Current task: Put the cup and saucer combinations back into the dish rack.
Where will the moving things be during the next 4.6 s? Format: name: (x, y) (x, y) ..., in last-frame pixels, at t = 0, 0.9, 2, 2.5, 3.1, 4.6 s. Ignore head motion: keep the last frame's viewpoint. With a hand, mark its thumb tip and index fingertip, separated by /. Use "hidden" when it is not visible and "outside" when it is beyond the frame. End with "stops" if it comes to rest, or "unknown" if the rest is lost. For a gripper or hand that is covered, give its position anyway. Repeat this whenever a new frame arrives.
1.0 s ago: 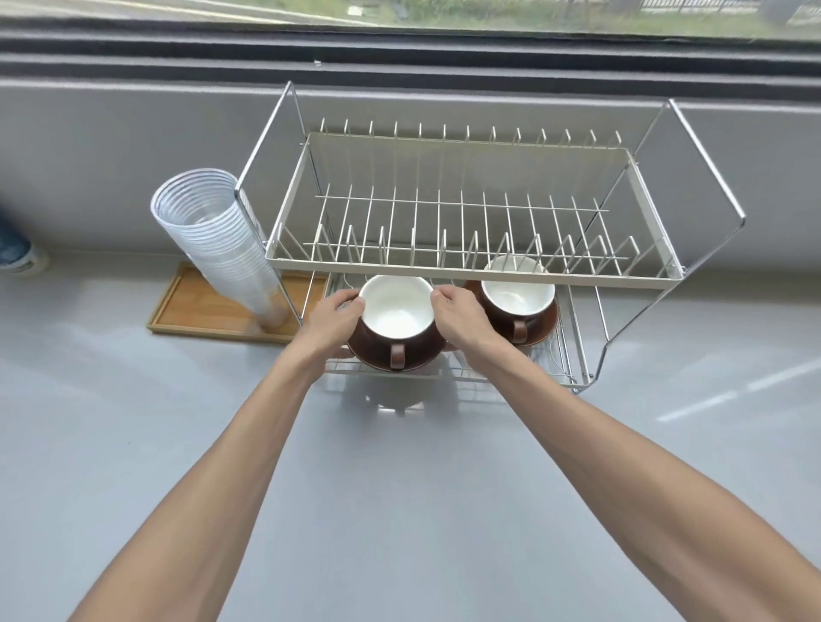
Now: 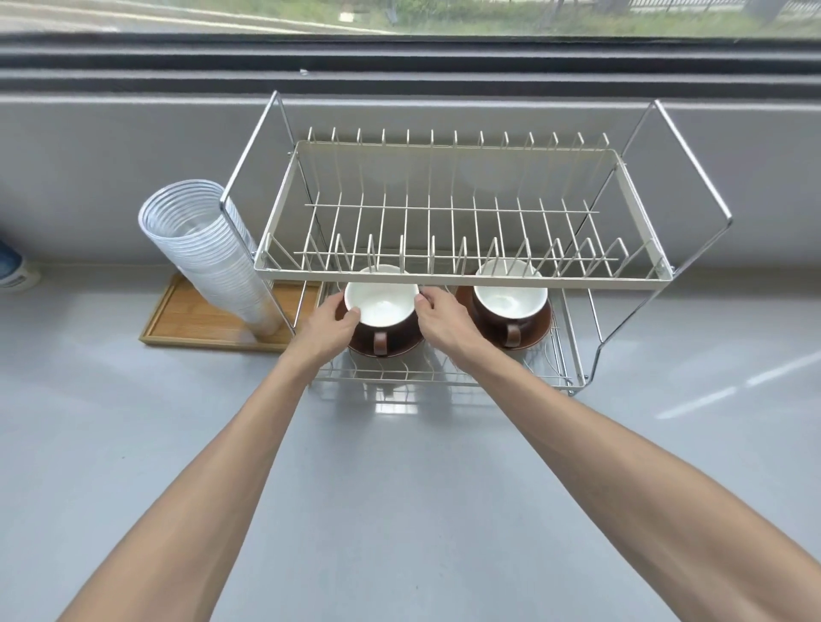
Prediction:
left hand: (354, 306)/(350, 292) (465, 355)/(455, 314) (484, 296)/(464, 296) (485, 303)/(465, 292) (442, 337)/(426, 322) (351, 301)/(345, 286)
right hand: (422, 294)/(410, 303) (500, 362)/(506, 322) (552, 296)/(539, 309) (550, 296)/(541, 294) (485, 319)/(493, 298) (418, 300)/(414, 302)

